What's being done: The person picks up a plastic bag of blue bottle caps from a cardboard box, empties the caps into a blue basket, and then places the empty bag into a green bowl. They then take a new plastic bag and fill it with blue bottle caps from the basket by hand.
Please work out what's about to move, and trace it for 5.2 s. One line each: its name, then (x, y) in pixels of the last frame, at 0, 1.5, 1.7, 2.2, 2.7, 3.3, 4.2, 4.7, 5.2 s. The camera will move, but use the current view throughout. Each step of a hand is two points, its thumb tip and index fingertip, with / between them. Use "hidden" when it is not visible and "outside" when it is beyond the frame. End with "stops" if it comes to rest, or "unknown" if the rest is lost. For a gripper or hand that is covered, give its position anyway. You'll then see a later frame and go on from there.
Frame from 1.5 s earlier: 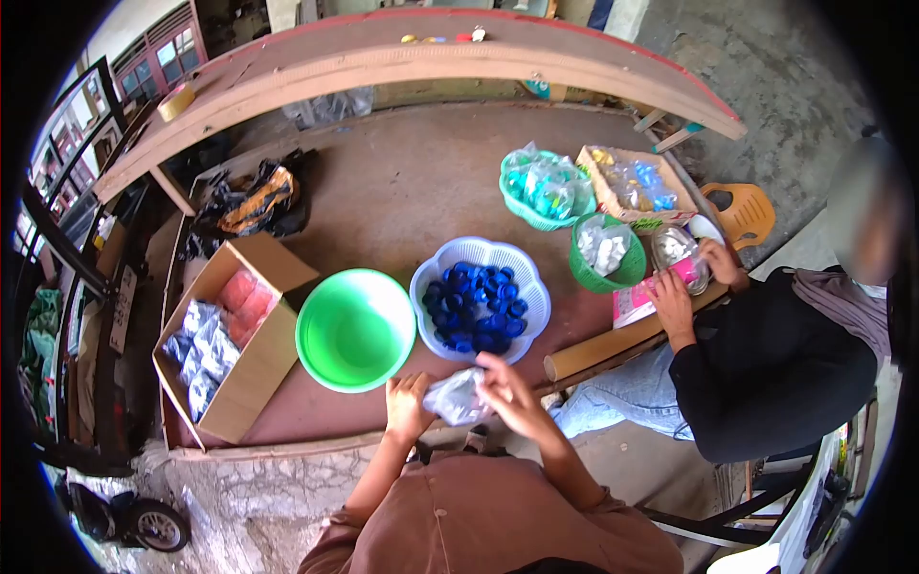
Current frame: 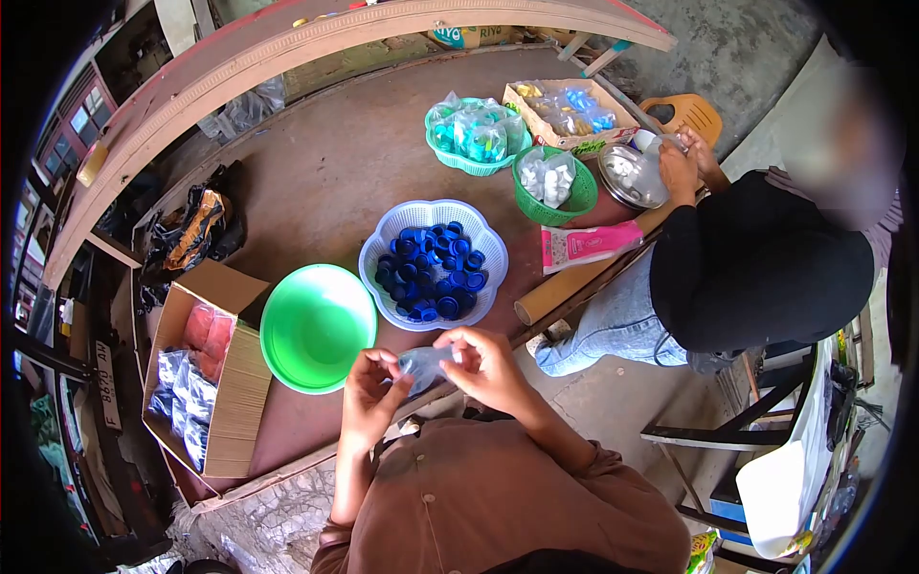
clear bag packed with blue caps: (424, 367) (453, 341) (508, 374) (492, 343) (465, 391) (316, 432) (176, 390) (180, 319) (192, 316)
left hand: (406, 377)/(389, 358) (458, 345)/(461, 332) (503, 383)/(514, 370) (494, 371)/(492, 355) (458, 387)/(448, 376) (348, 448)/(333, 444) (207, 410)/(187, 366) (201, 336)/(194, 308) (201, 334)/(190, 315)
right hand: (441, 368)/(433, 348) (499, 365)/(498, 338) (504, 332)/(482, 349) (494, 358)/(471, 323) (493, 405)/(461, 371) (341, 423)/(321, 389) (210, 391)/(192, 377) (249, 349)/(242, 338) (312, 353)/(305, 341)

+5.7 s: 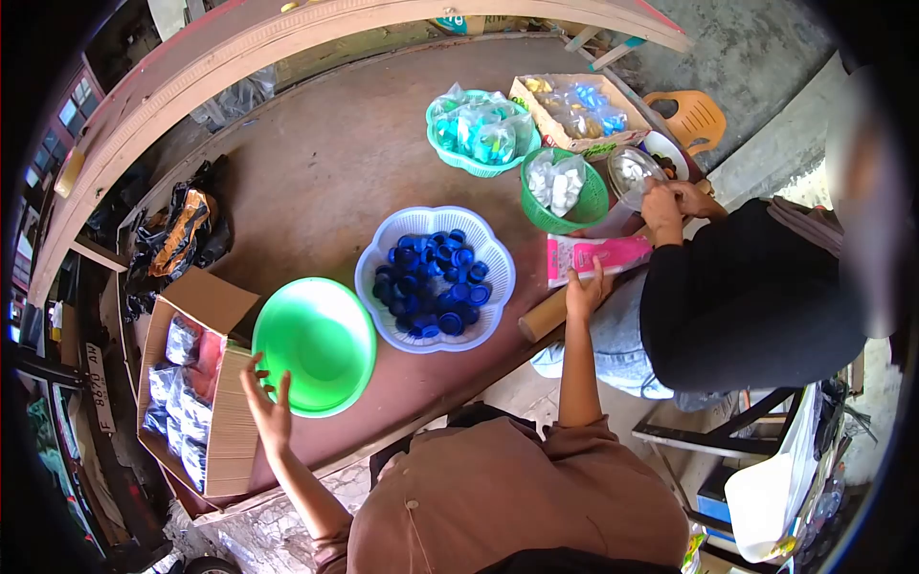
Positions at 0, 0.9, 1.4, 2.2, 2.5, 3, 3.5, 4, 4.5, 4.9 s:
pink pack of plastic bags: (596, 257) (453, 315) (470, 336) (473, 358) (471, 355) (465, 355) (459, 362) (447, 349) (430, 355) (438, 351)
clear plastic bag: hidden hidden hidden hidden hidden hidden hidden hidden (526, 237) (596, 354)
left hand: (286, 375)/(258, 354) (462, 367)/(445, 332) (450, 370)/(443, 343) (443, 387)/(445, 367) (440, 390)/(441, 367) (441, 387)/(437, 361) (446, 389)/(436, 358) (431, 376)/(425, 354) (425, 375)/(410, 358) (420, 370)/(417, 357)
right hand: (569, 269)/(599, 264) (497, 335)/(513, 286) (507, 320)/(515, 315) (480, 338)/(471, 319) (482, 334)/(464, 334) (472, 345)/(453, 345) (461, 350)/(455, 344) (458, 310)/(450, 304) (640, 155)/(634, 146) (590, 335)/(549, 296)

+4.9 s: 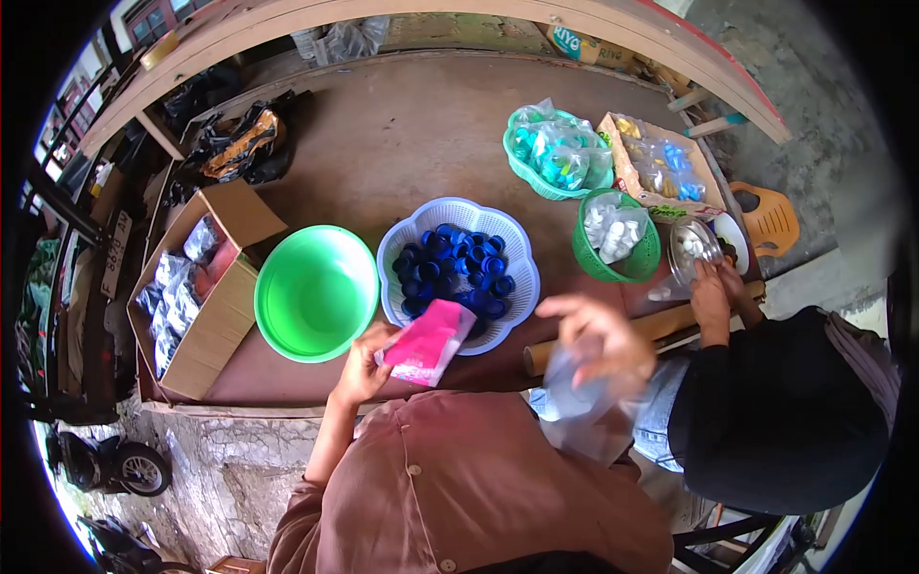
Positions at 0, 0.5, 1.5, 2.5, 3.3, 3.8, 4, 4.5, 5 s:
pink pack of plastic bags: (428, 342) (569, 278) (582, 302) stops
clear plastic bag: (582, 405) (615, 496) (467, 409) (267, 426) (268, 435) (269, 449) (273, 447) (259, 420) (302, 369)
left hand: (404, 353)/(406, 339) (544, 262)/(543, 253) (459, 435)/(472, 384) (301, 452)/(269, 434) (281, 465)/(262, 446) (245, 461)/(249, 452) (244, 457)/(253, 449) (228, 427)/(245, 401) (285, 403)/(273, 385)
right hand: (583, 381)/(556, 324) (581, 508)/(543, 452) (450, 379)/(471, 345) (276, 430)/(277, 419) (269, 406)/(271, 418) (261, 405)/(268, 418) (254, 407)/(250, 424) (259, 369)/(241, 382) (365, 358)/(355, 343)

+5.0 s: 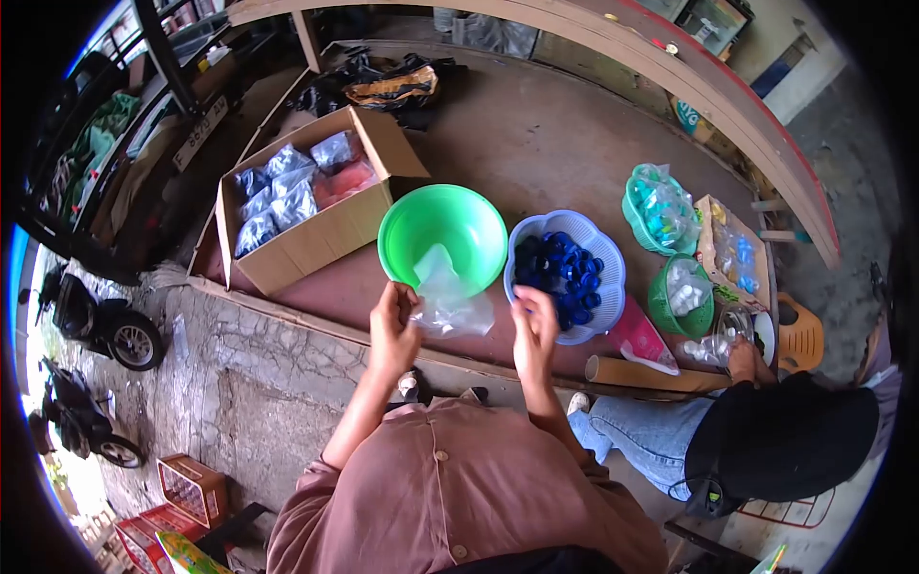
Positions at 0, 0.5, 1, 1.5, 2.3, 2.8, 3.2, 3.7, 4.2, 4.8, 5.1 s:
clear plastic bag: (448, 298) (502, 308) (501, 363) (534, 385) (509, 319) (516, 304) (525, 305) (523, 318) (523, 297) (532, 306) (532, 305)
blue bottle cap: hidden hidden hidden hidden hidden (573, 235) (542, 297) hidden hidden hidden hidden
left hand: (412, 322)/(414, 302) (499, 360)/(505, 338) (507, 389)/(530, 321) (533, 404)/(561, 345) (508, 354)/(505, 281) (521, 333)/(509, 267) (530, 330)/(522, 267) (522, 346)/(517, 287) (528, 323)/(516, 268) (525, 335)/(531, 276) (528, 335)/(528, 275)
right hand: (510, 309)/(506, 294) (519, 348)/(533, 317) (515, 363)/(512, 346) (530, 386)/(530, 372) (554, 233)/(563, 235) (567, 247)/(577, 225) (545, 312)/(548, 285) (567, 252)/(573, 239) (578, 258)/(588, 240) (574, 249)/(579, 245) (569, 244)/(570, 246)

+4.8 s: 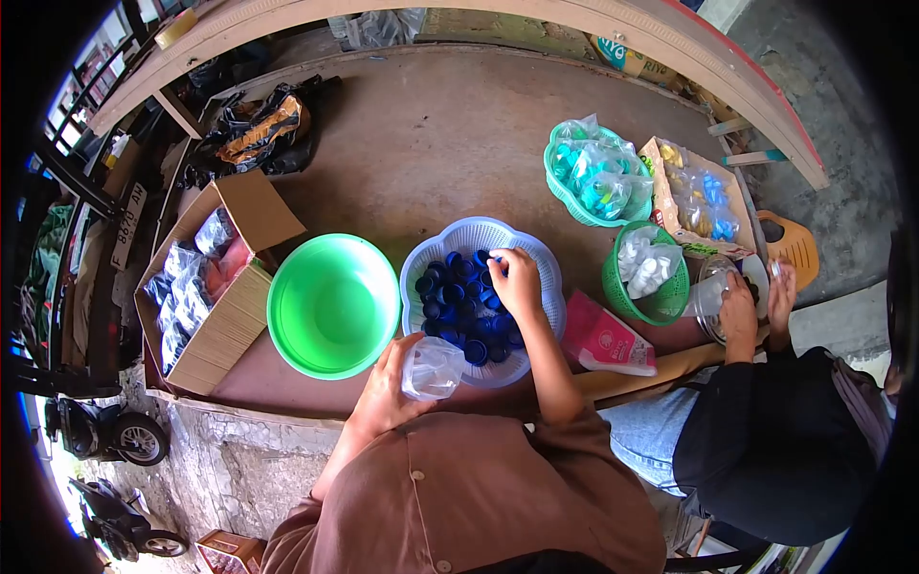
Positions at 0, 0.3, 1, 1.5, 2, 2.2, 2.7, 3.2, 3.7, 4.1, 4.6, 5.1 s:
right hand: (486, 265)/(491, 258) (484, 255)/(487, 255) (497, 270)/(499, 271) (512, 267)/(511, 278) (477, 304)/(473, 302) (498, 260)/(505, 263) (513, 261)/(516, 273) (454, 341)/(452, 336) (529, 264)/(531, 265) (537, 265)/(536, 252) (431, 366)/(428, 357) (511, 272)/(511, 265)

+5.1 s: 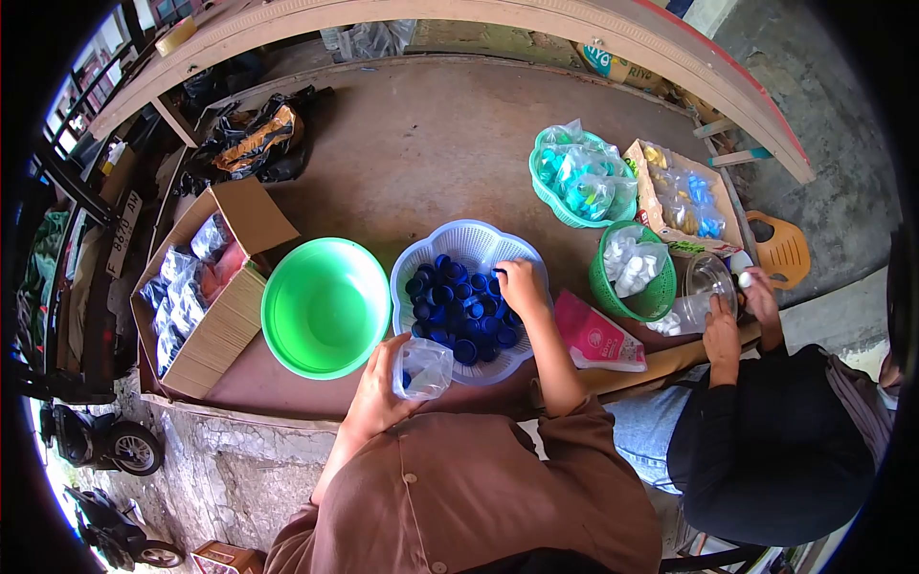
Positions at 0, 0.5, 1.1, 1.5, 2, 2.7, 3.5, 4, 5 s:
blue bottle cap: hidden hidden hidden (490, 279) (411, 369) hidden hidden hidden hidden
right hand: (498, 273)/(499, 267) (519, 272)/(522, 284) (471, 308)/(472, 302) (500, 281)/(499, 282) (434, 367)/(433, 361) (481, 280)/(482, 280) (433, 352)/(432, 346) (493, 290)/(494, 290) (496, 295)/(494, 289)

